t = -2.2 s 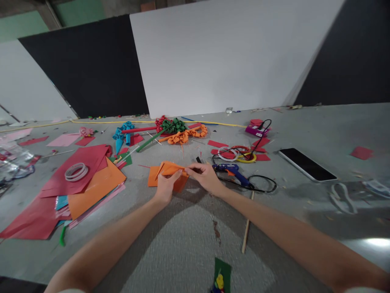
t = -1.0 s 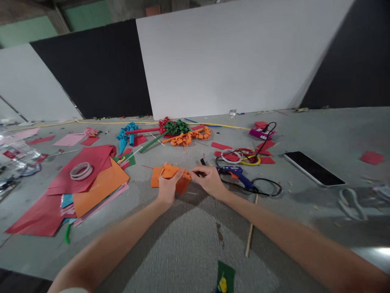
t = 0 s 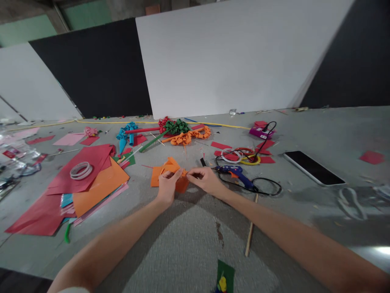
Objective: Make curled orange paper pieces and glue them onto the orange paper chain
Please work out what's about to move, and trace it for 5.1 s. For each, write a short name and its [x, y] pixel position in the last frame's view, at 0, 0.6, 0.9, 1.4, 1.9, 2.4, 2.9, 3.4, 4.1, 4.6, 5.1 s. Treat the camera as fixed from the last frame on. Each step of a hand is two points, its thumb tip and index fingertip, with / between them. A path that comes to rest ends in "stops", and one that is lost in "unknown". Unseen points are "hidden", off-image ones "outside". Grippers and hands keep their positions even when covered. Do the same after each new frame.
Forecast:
orange paper piece with fringed strips: [174, 168] [175, 167] [175, 167] [175, 167] [175, 167] [177, 165] [179, 167] [176, 165] [178, 166] [191, 174] [191, 179]
left hand: [182, 169]/[181, 173] [184, 169]/[182, 176] [184, 169]/[182, 176] [184, 169]/[182, 175] [183, 169]/[182, 175] [186, 170]/[184, 177] [188, 173]/[186, 180] [186, 170]/[183, 180] [186, 170]/[185, 177] [192, 179]/[188, 185] [187, 171]/[187, 178]
right hand: [186, 176]/[186, 181] [186, 177]/[186, 182] [186, 177]/[186, 182] [186, 179]/[186, 184] [185, 179]/[186, 183] [185, 179]/[190, 185] [187, 178]/[196, 184] [186, 180]/[191, 184] [192, 173]/[196, 182] [190, 172]/[186, 169] [189, 169]/[189, 171]

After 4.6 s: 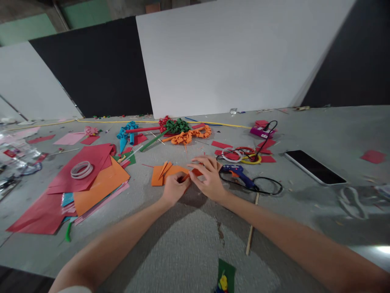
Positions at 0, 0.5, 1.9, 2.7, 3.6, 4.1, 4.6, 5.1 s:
orange paper piece with fringed strips: [191, 173] [191, 179] [188, 179] [186, 180] [189, 185] stops
left hand: [192, 178]/[188, 184] [188, 171]/[188, 177] [182, 168]/[183, 174] [183, 169]/[183, 173] [187, 171]/[186, 178] [188, 171]/[187, 177] [188, 172]/[189, 175] [190, 173]/[191, 177]
right hand: [191, 171]/[187, 168] [189, 168]/[190, 171] [189, 173]/[188, 176] [188, 175]/[189, 180] [186, 179]/[185, 172] [185, 178]/[186, 172] [186, 175]/[186, 172] [189, 170]/[188, 173]

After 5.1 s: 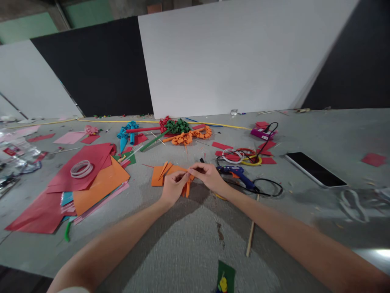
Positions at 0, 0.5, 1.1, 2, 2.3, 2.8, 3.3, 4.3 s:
orange paper piece with fringed strips: [188, 186] [188, 185] [186, 185] [186, 184] [186, 185] [188, 185] [191, 180] [192, 174]
left hand: [190, 174]/[191, 178] [190, 174]/[191, 178] [190, 173]/[191, 178] [190, 173]/[192, 177] [190, 173]/[192, 177] [192, 174]/[192, 178] [196, 177]/[195, 185] [195, 177]/[195, 186]

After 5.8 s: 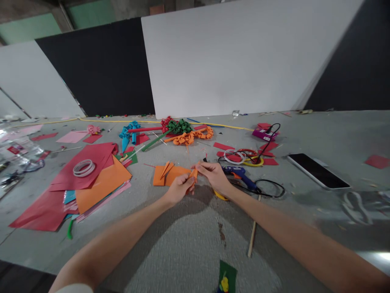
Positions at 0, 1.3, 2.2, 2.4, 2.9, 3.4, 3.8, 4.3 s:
orange paper piece with fringed strips: [194, 175] [194, 176] [195, 176] [194, 176] [194, 175] [194, 173] [193, 172] [183, 171]
left hand: [197, 177]/[195, 184] [197, 176]/[194, 188] [197, 177]/[194, 188] [196, 177]/[194, 187] [196, 177]/[194, 188] [196, 176]/[195, 185] [195, 173]/[193, 185] [183, 166]/[182, 175]
right hand: [196, 166]/[192, 171] [197, 166]/[194, 171] [198, 166]/[195, 171] [198, 166]/[193, 167] [197, 165]/[195, 169] [198, 162]/[194, 165] [193, 167]/[199, 179] [187, 177]/[192, 185]

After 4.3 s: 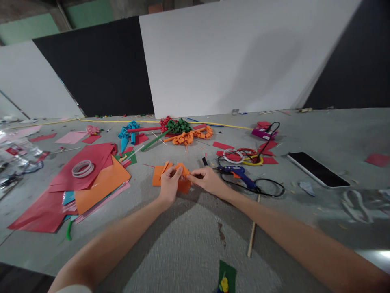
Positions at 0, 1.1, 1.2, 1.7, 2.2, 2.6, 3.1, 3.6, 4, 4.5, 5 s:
orange paper piece with fringed strips: [182, 171] [180, 168] [180, 168] [179, 168] [178, 168] [191, 171] [194, 171] [195, 168] [200, 166] [200, 165] [203, 162]
left hand: [182, 166]/[181, 175] [187, 169]/[184, 180] [189, 171]/[185, 181] [184, 168]/[180, 179] [183, 167]/[182, 176] [197, 176]/[194, 184] [198, 177]/[193, 186] [195, 175]/[194, 184] [195, 175]/[194, 185] [195, 174]/[193, 184] [188, 173]/[190, 181]
right hand: [186, 176]/[191, 185] [186, 178]/[194, 188] [186, 178]/[194, 187] [188, 180]/[193, 190] [189, 174]/[191, 184] [193, 167]/[195, 178] [190, 171]/[190, 177] [192, 169]/[189, 174] [194, 165]/[190, 170] [194, 165]/[200, 178] [200, 159]/[202, 172]

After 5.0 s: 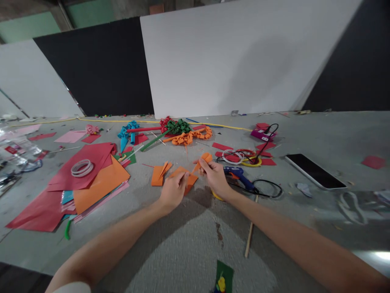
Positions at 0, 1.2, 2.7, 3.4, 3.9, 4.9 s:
orange paper piece with fringed strips: [202, 162] [190, 167] [193, 167] [191, 171] [186, 172] [187, 172]
left hand: [187, 173]/[189, 181] [180, 166]/[181, 169] [189, 175]/[187, 171] [183, 170]/[183, 170] [179, 167]/[178, 168] [181, 168]/[178, 170]
right hand: [199, 159]/[201, 172] [191, 164]/[197, 177] [193, 165]/[194, 173] [192, 168]/[194, 171] [187, 172]/[188, 174] [186, 173]/[185, 174]

